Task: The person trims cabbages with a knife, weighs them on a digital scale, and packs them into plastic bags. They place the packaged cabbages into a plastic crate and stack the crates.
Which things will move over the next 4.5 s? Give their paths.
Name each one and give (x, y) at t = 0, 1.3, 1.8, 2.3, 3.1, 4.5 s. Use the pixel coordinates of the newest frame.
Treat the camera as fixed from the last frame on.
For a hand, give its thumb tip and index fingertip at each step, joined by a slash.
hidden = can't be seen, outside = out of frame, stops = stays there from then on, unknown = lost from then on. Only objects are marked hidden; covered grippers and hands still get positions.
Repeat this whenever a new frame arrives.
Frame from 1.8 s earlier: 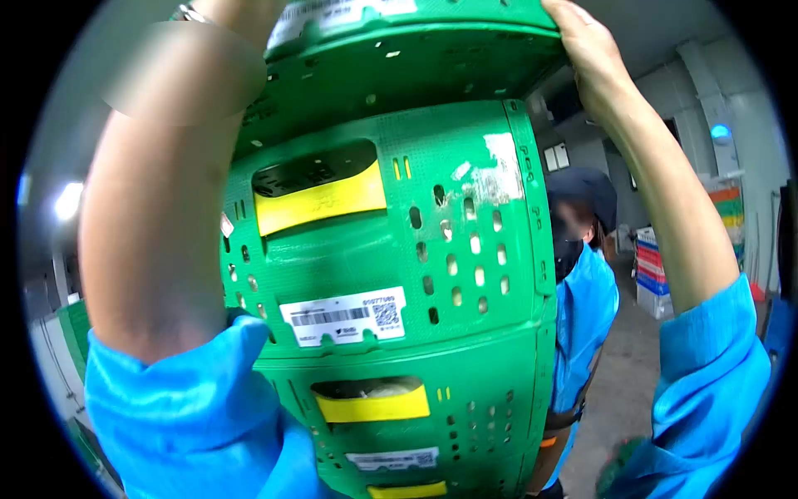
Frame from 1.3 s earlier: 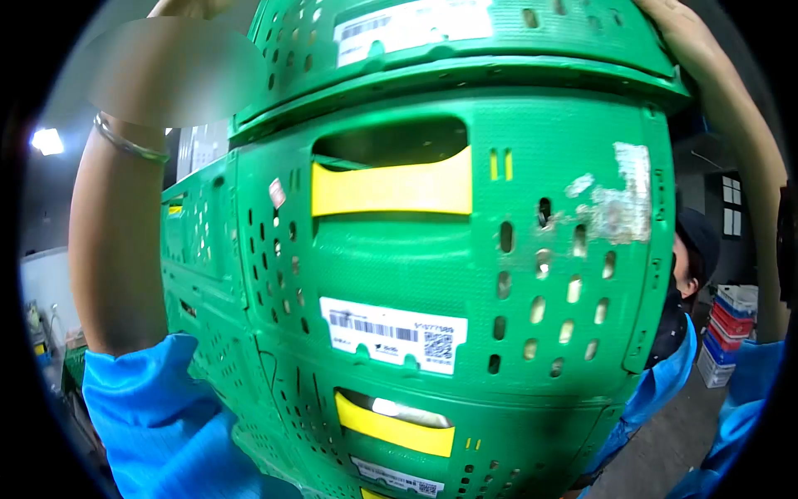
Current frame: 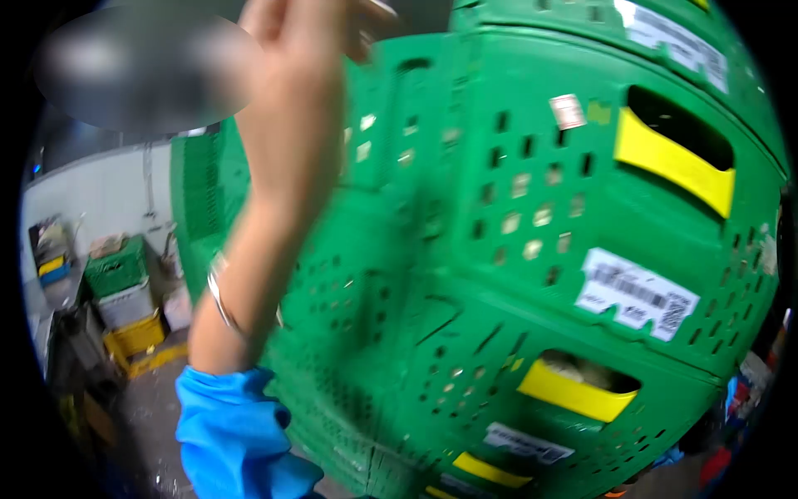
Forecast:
green folding plastic crate: hidden (80, 280) (200, 245) (184, 234) hidden hidden

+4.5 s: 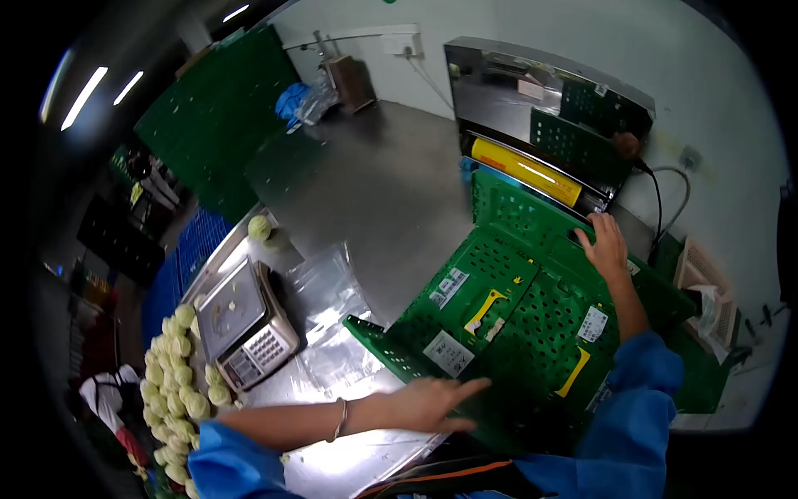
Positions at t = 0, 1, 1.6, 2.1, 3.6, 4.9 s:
green folding plastic crate: (517, 312) (604, 378) (510, 365) (484, 356) stops
pale green cabbage: (198, 490) (198, 490) (198, 490) (198, 490) (195, 492) (204, 408)
left hand: (470, 421)/(484, 384) (340, 272)/(344, 250) (454, 422)/(471, 408) (468, 432)/(476, 425) (198, 490)/outside outside
right hand: (583, 231)/(592, 224) (631, 449)/(633, 451) (630, 432)/(642, 396) (448, 313)/(438, 293) (277, 486)/(276, 483) (188, 401)/(199, 395)

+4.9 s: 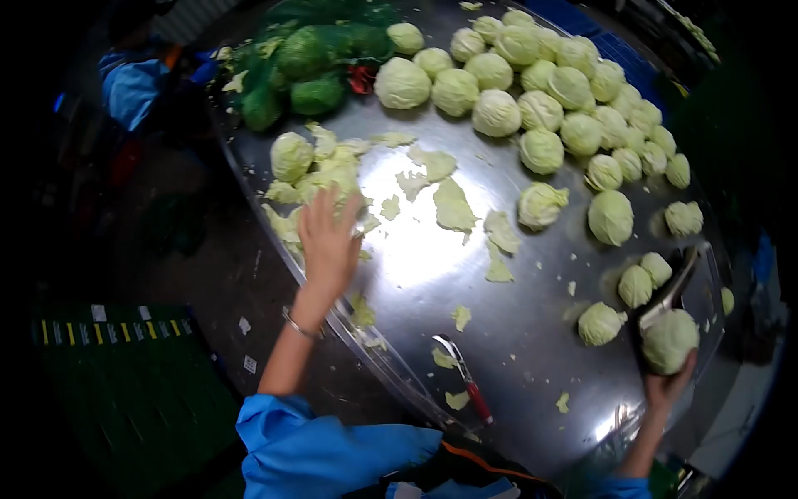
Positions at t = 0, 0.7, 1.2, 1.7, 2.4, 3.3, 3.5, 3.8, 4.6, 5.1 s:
pale green cabbage: (670, 341) (714, 335) (714, 335) (714, 335) (714, 335) (714, 335) (714, 335) (714, 335) (675, 433) (610, 487)
pale green cabbage: (327, 197) (469, 256) (548, 426) (572, 477) outside outside (548, 483) (582, 431) (594, 420) (594, 420)
clear plastic bag: hidden hidden hidden hidden (659, 432) (597, 458) (606, 462) (617, 442) (598, 425) (598, 429)
left hand: (367, 247)/(354, 206) (448, 285)/(471, 215) (530, 426)/(580, 425) outside/(598, 468) (646, 434)/(647, 429) (555, 476)/(568, 471) (552, 488)/(579, 483) (584, 468)/(611, 455) (571, 457)/(592, 438) (563, 456)/(589, 438)
right hand: (696, 349)/(682, 331) (678, 357)/(665, 329) outside/(645, 485) (643, 479)/(637, 443) outside outside (576, 492)/(563, 483) (591, 473)/(580, 461) (663, 443)/(688, 430) (605, 444)/(619, 431)

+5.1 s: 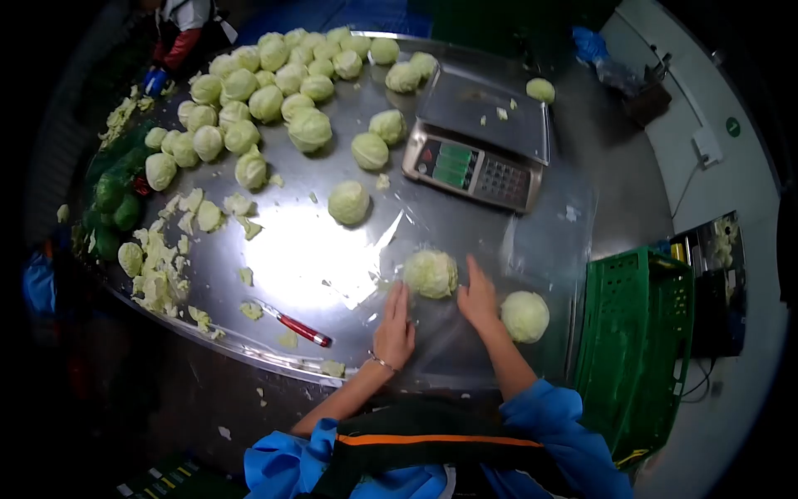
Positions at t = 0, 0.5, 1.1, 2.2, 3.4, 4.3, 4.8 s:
pale green cabbage: (525, 316) (525, 316) (528, 314) (426, 301) (451, 294) stops
pale green cabbage: (430, 273) (396, 289) (480, 298) (417, 289) (492, 275) stops
clear plastic bag: (424, 274) (414, 298) (501, 317) (436, 333) (458, 310) (459, 317) (457, 323)
left hand: (409, 324)/(404, 287) (360, 312)/(364, 246) (444, 340)/(480, 272) (402, 336)/(414, 266) (410, 327)/(400, 318) (407, 322)/(405, 331) (403, 323)/(397, 330)
right hand: (466, 284)/(471, 261) (485, 274)/(476, 274) (524, 323)/(554, 291) (440, 330)/(482, 294) (489, 335)/(494, 329) (400, 365)/(406, 362) (395, 356)/(400, 353)

